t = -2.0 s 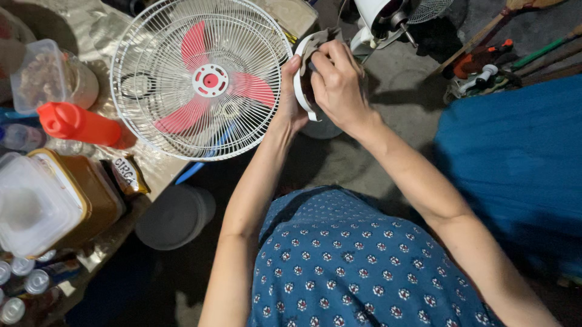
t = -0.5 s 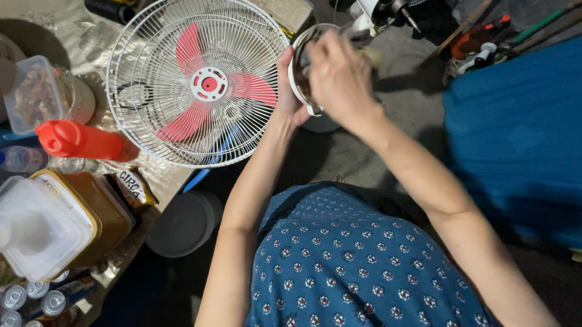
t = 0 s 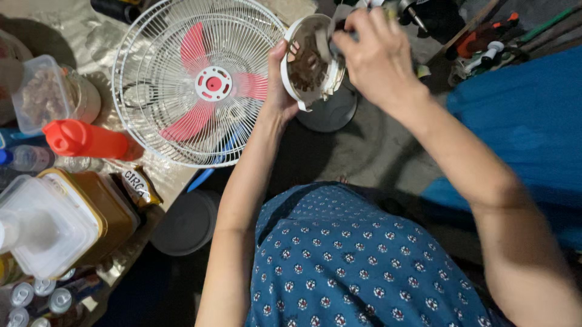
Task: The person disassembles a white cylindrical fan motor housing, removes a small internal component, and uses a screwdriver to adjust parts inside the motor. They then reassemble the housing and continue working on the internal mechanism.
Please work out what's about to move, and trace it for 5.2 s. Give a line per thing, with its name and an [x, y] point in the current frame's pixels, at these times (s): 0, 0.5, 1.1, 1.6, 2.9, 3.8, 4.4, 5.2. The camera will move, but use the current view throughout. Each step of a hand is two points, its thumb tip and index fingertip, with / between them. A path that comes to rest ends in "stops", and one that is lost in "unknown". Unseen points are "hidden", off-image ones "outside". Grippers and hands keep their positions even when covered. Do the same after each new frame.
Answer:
round white vented motor cover: [311, 62] [310, 56] [305, 60] [249, 72] [406, 69] [416, 44] [411, 33] [411, 35]
green plaid rag: [344, 25] [326, 94] [338, 89] [313, 112] [271, 96] stops
left hand: [279, 45]/[312, 39] [284, 44]/[318, 39] [276, 47]/[308, 37] [220, 68]/[251, 55] [380, 77]/[376, 51] [398, 60]/[391, 41] [392, 48]/[385, 29] [391, 47]/[385, 28]
right hand: [351, 46]/[339, 38] [329, 86]/[314, 78] [332, 63]/[319, 40] [298, 98]/[286, 83] [421, 83]/[442, 58] [436, 44]/[446, 20] [434, 27]/[441, 7] [434, 26]/[441, 4]

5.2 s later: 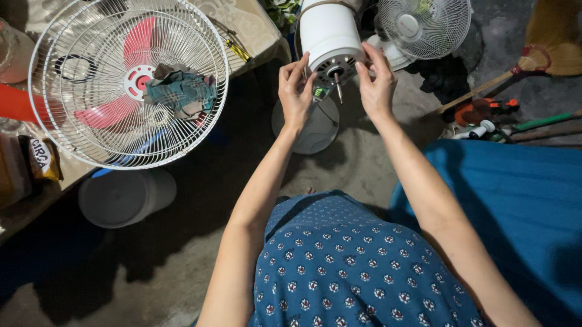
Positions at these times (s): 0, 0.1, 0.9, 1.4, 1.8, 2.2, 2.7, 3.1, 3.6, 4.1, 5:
left hand: [316, 74]/[308, 52] [316, 73]/[308, 52] [317, 76]/[308, 66] [315, 81]/[309, 73] [313, 76]/[309, 70] [311, 73]/[306, 69] [312, 71]/[307, 65] [316, 74]/[315, 73] [315, 79]/[311, 75] [316, 80]/[311, 76] [314, 75]/[309, 60]
right hand: [359, 64]/[366, 44] [359, 63]/[365, 43] [356, 59]/[362, 43] [355, 64]/[352, 58] [354, 62]/[351, 62] [352, 62]/[362, 34] [354, 62]/[364, 37] [356, 61]/[349, 62] [346, 75]/[342, 68] [343, 76]/[343, 73] [349, 76]/[365, 38]

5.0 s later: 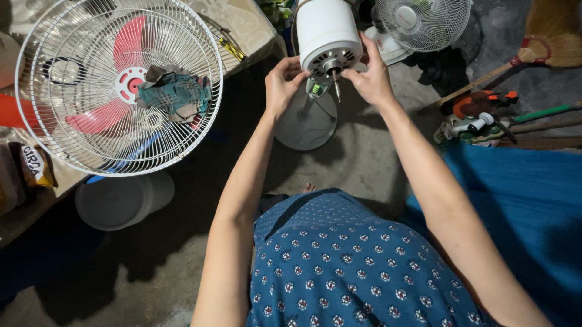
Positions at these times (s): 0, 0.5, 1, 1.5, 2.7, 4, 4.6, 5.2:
round white vented motor cover: [331, 59] [330, 60] [329, 60] [328, 61] [323, 62] [324, 66] stops
left hand: [309, 73]/[303, 58] [312, 68]/[299, 46] [310, 70]/[297, 48] [307, 72]/[296, 49] [318, 12]/[324, 10] [329, 45]/[323, 8] [332, 47]/[325, 9] [328, 44]/[321, 5]
right hand: [345, 74]/[361, 34] [339, 61]/[355, 21] [342, 67]/[352, 21] [350, 60]/[352, 24] [319, 77]/[325, 22] [314, 79]/[336, 26] [316, 79]/[341, 28] [323, 84]/[334, 29]

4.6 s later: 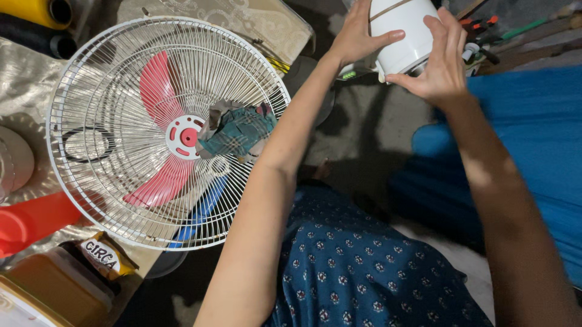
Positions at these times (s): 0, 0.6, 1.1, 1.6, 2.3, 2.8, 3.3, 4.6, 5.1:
round white vented motor cover: [406, 67] [405, 69] [415, 68] [419, 68] [436, 67] [439, 67] [445, 68] [441, 69] [443, 83]
white cylindrical fan motor housing: [400, 29] [402, 29] [399, 31] [406, 31] [417, 28] [421, 29] [429, 29] [431, 29] [430, 43]
left hand: [400, 38]/outside [397, 36]/outside [367, 50]/[346, 29] [393, 85]/[372, 73] [371, 70]/[382, 79] [375, 71]/[387, 87] [376, 76]/[385, 84] [400, 84]/[385, 75] [395, 92]/[382, 25]
right hand: [390, 80]/[432, 22] [394, 82]/[429, 27] [401, 81]/[428, 22] [405, 78]/[432, 18] [408, 63]/[444, 9] [403, 63]/[444, 6] [439, 58]/[452, 15] [425, 68]/[421, 65] [431, 81]/[439, 41]

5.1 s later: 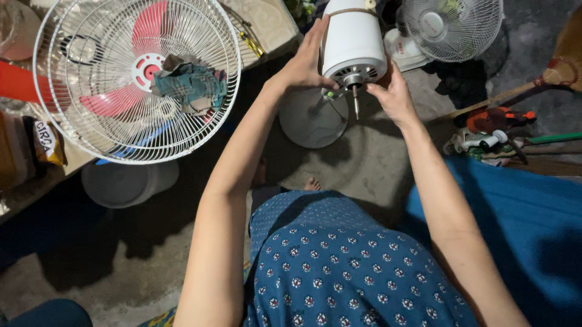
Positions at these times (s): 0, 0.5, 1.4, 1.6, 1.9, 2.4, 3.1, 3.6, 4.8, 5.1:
round white vented motor cover: [354, 74] [354, 72] [360, 44] [360, 44] [360, 44] [360, 44] [367, 57] [366, 53] [366, 48] [366, 47]
white cylindrical fan motor housing: [352, 36] [353, 35] [352, 3] [352, 3] [352, 3] [352, 3] [363, 22] [363, 20] [363, 15] [361, 14]
small screw: hidden hidden hidden [260, 4] [263, 6] [275, 23] [375, 67] [367, 58] stops
left hand: [334, 87]/[323, 15] [339, 89]/[326, 22] [232, 29]/[227, 36] [224, 29]/[219, 38] [226, 31]/[221, 37] [272, 27]/[272, 15] [343, 68]/[359, 17] [342, 67]/[356, 16] stops
right hand: [367, 87]/[380, 52] [365, 86]/[375, 62] [262, 8]/[261, 1] [262, 9]/[262, 2] [261, 4]/[264, 3] [281, 25]/[284, 24] [378, 70]/[384, 68] [369, 61]/[373, 58] stops

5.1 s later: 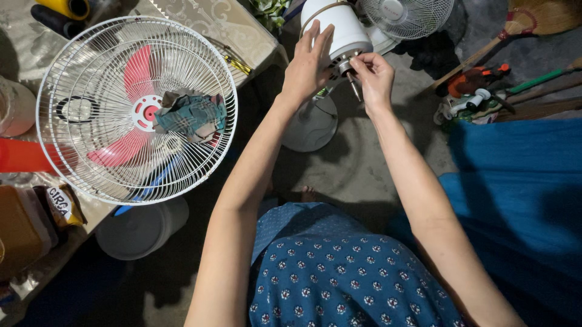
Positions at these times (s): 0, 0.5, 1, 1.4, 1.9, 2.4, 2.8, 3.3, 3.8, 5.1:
left hand: [326, 76]/[330, 26] [324, 74]/[329, 25] [327, 74]/[330, 25] [331, 74]/[331, 25] [332, 74]/[330, 26] [331, 74]/[331, 26] [333, 69]/[331, 24] [334, 69]/[331, 25] [334, 70]/[330, 26] [337, 66]/[336, 19]

